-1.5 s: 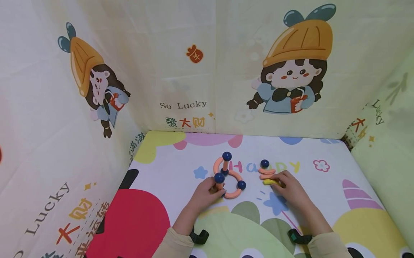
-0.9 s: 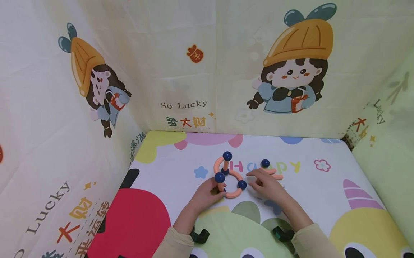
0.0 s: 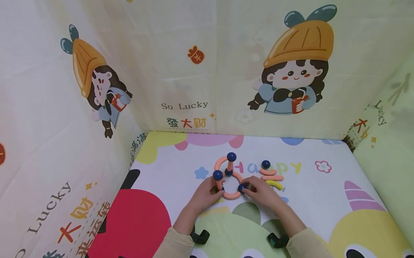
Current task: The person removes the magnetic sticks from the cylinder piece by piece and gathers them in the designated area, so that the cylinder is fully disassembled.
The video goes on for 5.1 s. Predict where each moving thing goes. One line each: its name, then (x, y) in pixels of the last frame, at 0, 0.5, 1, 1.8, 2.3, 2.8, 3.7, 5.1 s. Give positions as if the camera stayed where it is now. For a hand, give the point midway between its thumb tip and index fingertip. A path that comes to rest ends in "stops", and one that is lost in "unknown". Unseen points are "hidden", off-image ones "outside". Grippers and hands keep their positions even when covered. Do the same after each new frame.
left hand: (224, 190) (220, 188) (220, 184) (221, 154) (228, 157) (227, 158) (221, 156) (222, 187)
right hand: (242, 189) (240, 192) (241, 191) (238, 160) (234, 156) stops

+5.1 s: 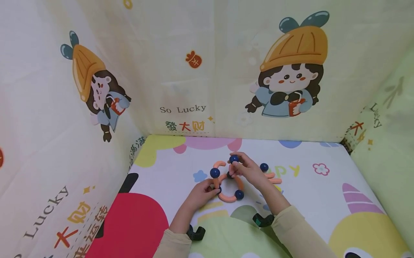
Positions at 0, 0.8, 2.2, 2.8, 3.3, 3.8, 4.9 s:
dark blue magnetic ball: (234, 159) (239, 157) (274, 167) stops
right hand: (233, 158) (238, 156) (275, 167) (275, 165) (249, 166) (235, 165) (237, 168)

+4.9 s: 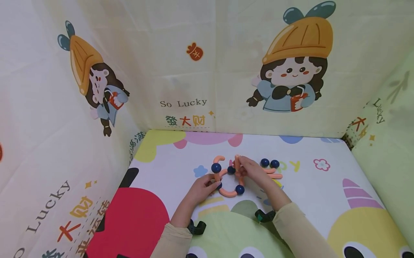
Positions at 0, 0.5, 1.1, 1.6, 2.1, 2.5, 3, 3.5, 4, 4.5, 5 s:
peach straight magnetic stick: (237, 164) (249, 166) (273, 182) (276, 187) (274, 187) (273, 187) (277, 188) stops
left hand: (221, 182) (221, 182) (221, 182) (221, 182) (221, 182) (221, 182) (220, 180) (217, 180) (217, 176) (216, 161) (219, 166)
right hand: (238, 163) (250, 169) (275, 184) (280, 188) (278, 190) (272, 188) (247, 188) (239, 190) stops

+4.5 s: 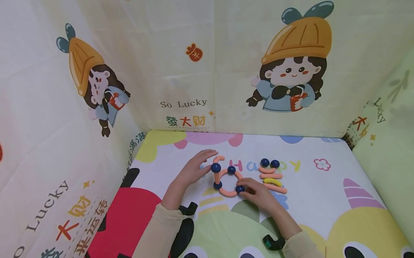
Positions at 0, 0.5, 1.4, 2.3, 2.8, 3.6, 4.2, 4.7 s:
peach curved magnetic stick: (219, 158) (217, 161) (209, 159) (203, 152) (205, 156) stops
left hand: (215, 161) (218, 167) (208, 155) (200, 150) (200, 153) (207, 151) (220, 167) (220, 167)

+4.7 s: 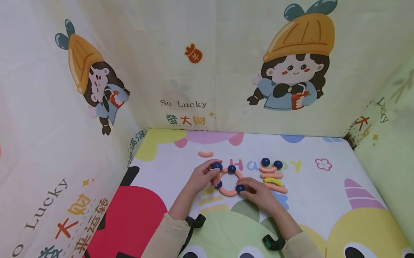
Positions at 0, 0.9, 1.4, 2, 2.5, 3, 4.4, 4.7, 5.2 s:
dark blue magnetic ball: (217, 167) (209, 151) (204, 148) stops
left hand: (220, 166) (211, 152) (204, 147) (204, 148) (204, 147) (202, 148) (221, 180) (220, 181) (217, 179)

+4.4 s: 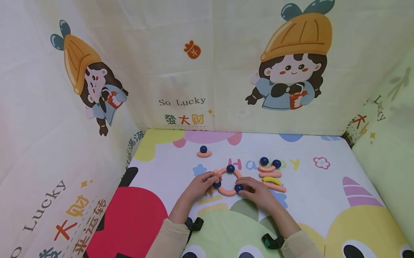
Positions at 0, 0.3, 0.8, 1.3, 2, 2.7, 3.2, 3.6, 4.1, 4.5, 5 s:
peach straight magnetic stick: (216, 176) (216, 176) (213, 172) (211, 165) (206, 161) stops
left hand: (219, 180) (218, 181) (216, 178) (210, 170) (203, 163) (202, 159) (209, 164) (222, 179) (223, 186) (222, 188) (222, 185)

